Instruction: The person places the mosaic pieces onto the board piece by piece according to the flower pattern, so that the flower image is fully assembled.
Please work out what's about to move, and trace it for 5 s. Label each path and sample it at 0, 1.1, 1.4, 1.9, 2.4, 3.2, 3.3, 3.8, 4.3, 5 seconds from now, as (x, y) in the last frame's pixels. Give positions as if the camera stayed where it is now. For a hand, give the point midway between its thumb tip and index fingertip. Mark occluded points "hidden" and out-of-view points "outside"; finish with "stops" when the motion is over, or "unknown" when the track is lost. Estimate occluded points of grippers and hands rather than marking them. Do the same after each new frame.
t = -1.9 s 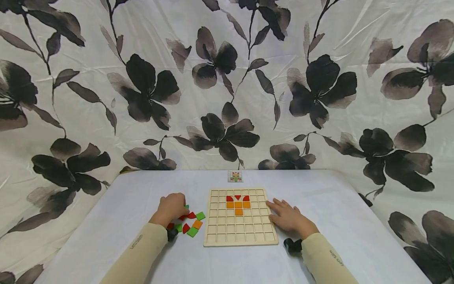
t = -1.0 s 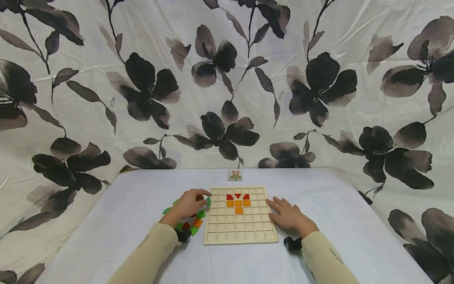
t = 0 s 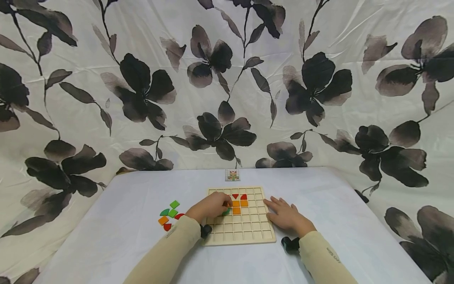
dark green quarter-circle tile: (165, 212) (165, 212) (165, 212) hidden hidden (165, 210) (167, 208) (195, 197) (221, 200) (244, 208)
left hand: (224, 207) (224, 209) (224, 209) (204, 201) (169, 208) (160, 209) (161, 206) (189, 196) (215, 196) (238, 203)

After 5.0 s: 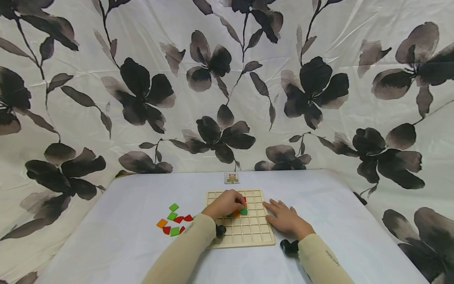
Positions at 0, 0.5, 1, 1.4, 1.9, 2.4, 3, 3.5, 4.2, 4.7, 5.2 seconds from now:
light green square tile: (172, 216) (172, 216) (172, 216) (172, 216) (172, 216) (172, 216) (172, 215) (171, 214) (211, 214) (232, 219) (238, 220)
left hand: (237, 206) (241, 207) (241, 210) (237, 209) (209, 202) (172, 209) (166, 216) (164, 215) (206, 215) (227, 219) (230, 222)

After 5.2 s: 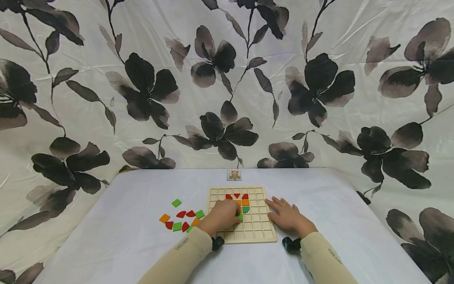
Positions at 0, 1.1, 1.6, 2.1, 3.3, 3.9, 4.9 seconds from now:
red quarter-circle tile: (181, 214) (181, 214) (181, 214) (183, 213) (228, 214) (230, 219) (229, 219)
left hand: (232, 219) (221, 206) (186, 201) (177, 214) (221, 211) (224, 216) (194, 206)

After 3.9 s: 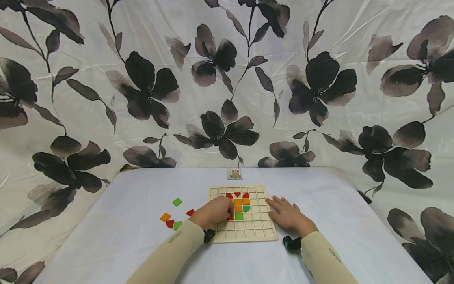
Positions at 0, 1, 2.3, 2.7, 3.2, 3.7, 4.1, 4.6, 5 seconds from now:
red quarter-circle tile: (190, 212) (190, 212) (216, 207) (239, 210) (248, 215) stops
left hand: (224, 215) (195, 205) (210, 205) (234, 205) (243, 210) (243, 213) (242, 214) (229, 209) (198, 202)

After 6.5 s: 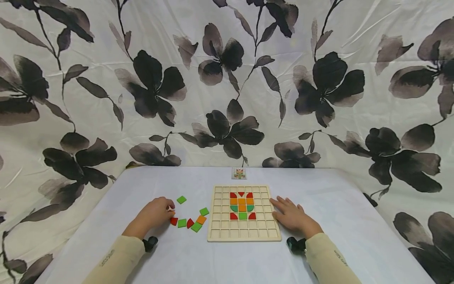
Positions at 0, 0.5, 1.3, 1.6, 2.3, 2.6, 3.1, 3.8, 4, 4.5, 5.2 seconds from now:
light green square tile: (182, 223) (183, 223) (214, 212) (223, 213) stops
light green square tile: (204, 211) (204, 211) (204, 211) (204, 211) (204, 211) (204, 211) (204, 211) (205, 208) (215, 203) (242, 207) (260, 214)
left hand: (168, 212) (178, 221) (211, 213) (219, 214) (221, 217) (217, 214) (202, 208) (200, 208) (209, 205) (237, 208) (254, 214)

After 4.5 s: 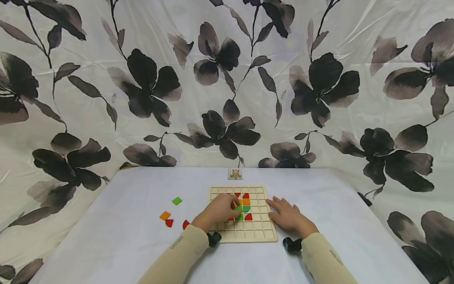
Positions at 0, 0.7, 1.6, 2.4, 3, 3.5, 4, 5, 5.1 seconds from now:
light green square tile: (238, 208) (257, 215) stops
light green square tile: (193, 229) (193, 229) (193, 229) (193, 229) (193, 229) (195, 226) (222, 222) (241, 225) (241, 225)
left hand: (233, 209) (251, 214) (247, 217) (202, 216) (187, 228) (191, 225) (219, 222) (236, 226) (236, 226)

